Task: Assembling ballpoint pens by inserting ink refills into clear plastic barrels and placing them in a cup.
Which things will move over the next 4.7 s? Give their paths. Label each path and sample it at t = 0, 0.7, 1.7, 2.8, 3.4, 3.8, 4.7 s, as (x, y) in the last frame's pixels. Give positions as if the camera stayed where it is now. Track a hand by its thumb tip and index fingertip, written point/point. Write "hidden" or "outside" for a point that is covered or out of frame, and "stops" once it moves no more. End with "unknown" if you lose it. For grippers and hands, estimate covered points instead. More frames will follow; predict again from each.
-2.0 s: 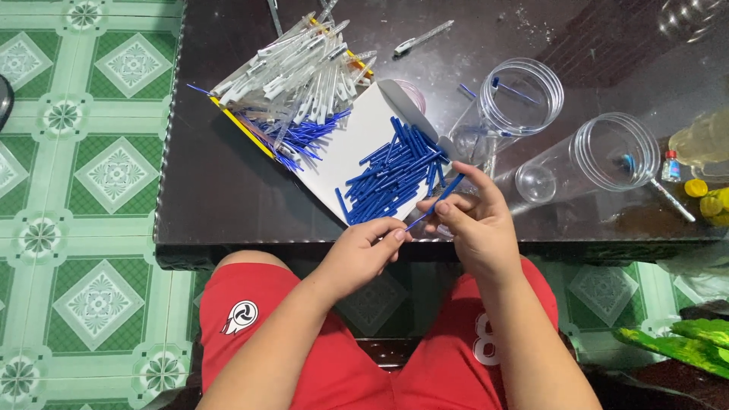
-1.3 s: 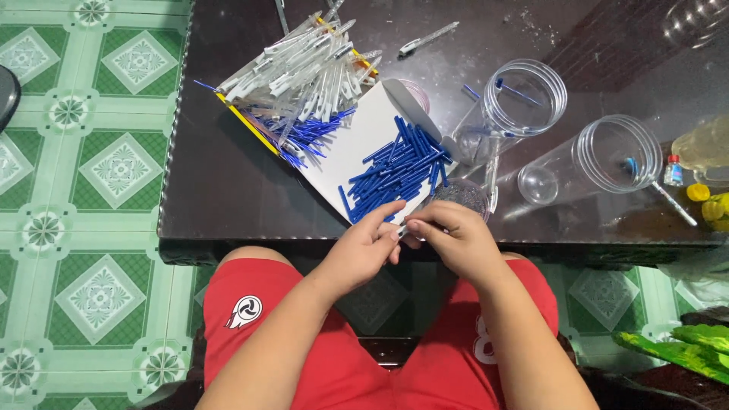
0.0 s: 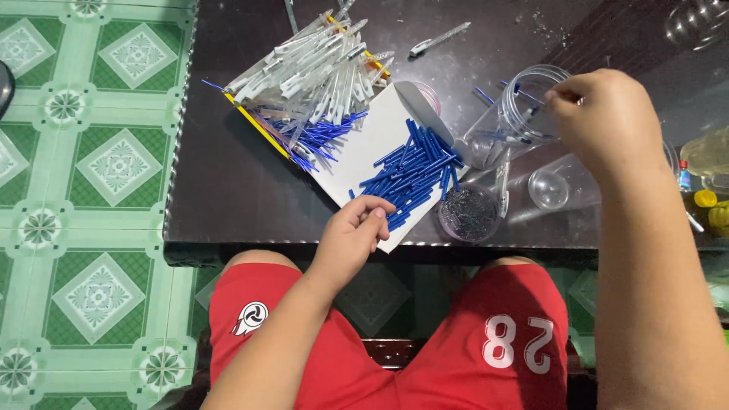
clear pen barrel: (573, 101) outside outside outside outside outside hidden
clear pen barrel: hidden hidden hidden (329, 181) (409, 279) (432, 269) (416, 264)
left hand: (380, 211)/(394, 213) (285, 171)/(297, 160) (326, 100)/(322, 95) (275, 140)/(263, 116) (413, 229)/(417, 220) (452, 243)/(460, 240) (436, 227)/(446, 225)
right hand: (553, 100)/(551, 101) (434, 197)/(427, 188) (404, 209)/(393, 200) (363, 117)/(363, 116) (520, 194)/(525, 207) (458, 223)/(464, 213) (471, 206)/(470, 203)

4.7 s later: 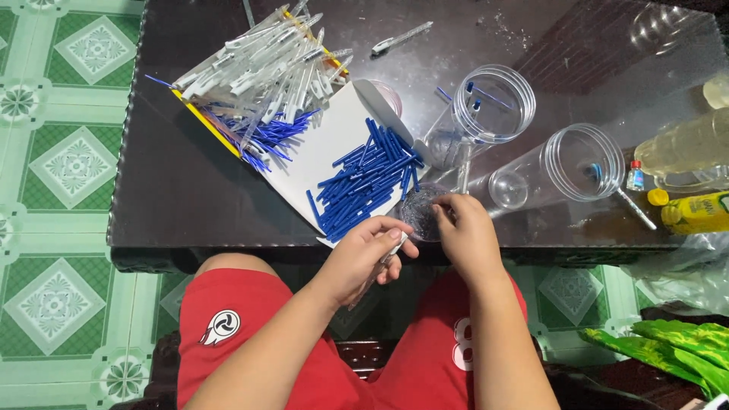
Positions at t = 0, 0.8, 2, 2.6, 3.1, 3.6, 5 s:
thin blue ink refill: hidden hidden hidden (467, 234) (464, 235) (452, 239) (404, 226)
left hand: (397, 229)/(409, 227) (404, 236)/(411, 232) (407, 241)/(414, 242) (412, 245)/(422, 248) (414, 246)/(424, 248) (419, 252)/(430, 257) (398, 235)/(407, 240)
right hand: (435, 208)/(435, 204) (436, 209)/(432, 203) (424, 231)/(417, 211) (515, 212)/(517, 192) (510, 213)/(511, 193) (495, 214)/(494, 193) (388, 209)/(384, 192)

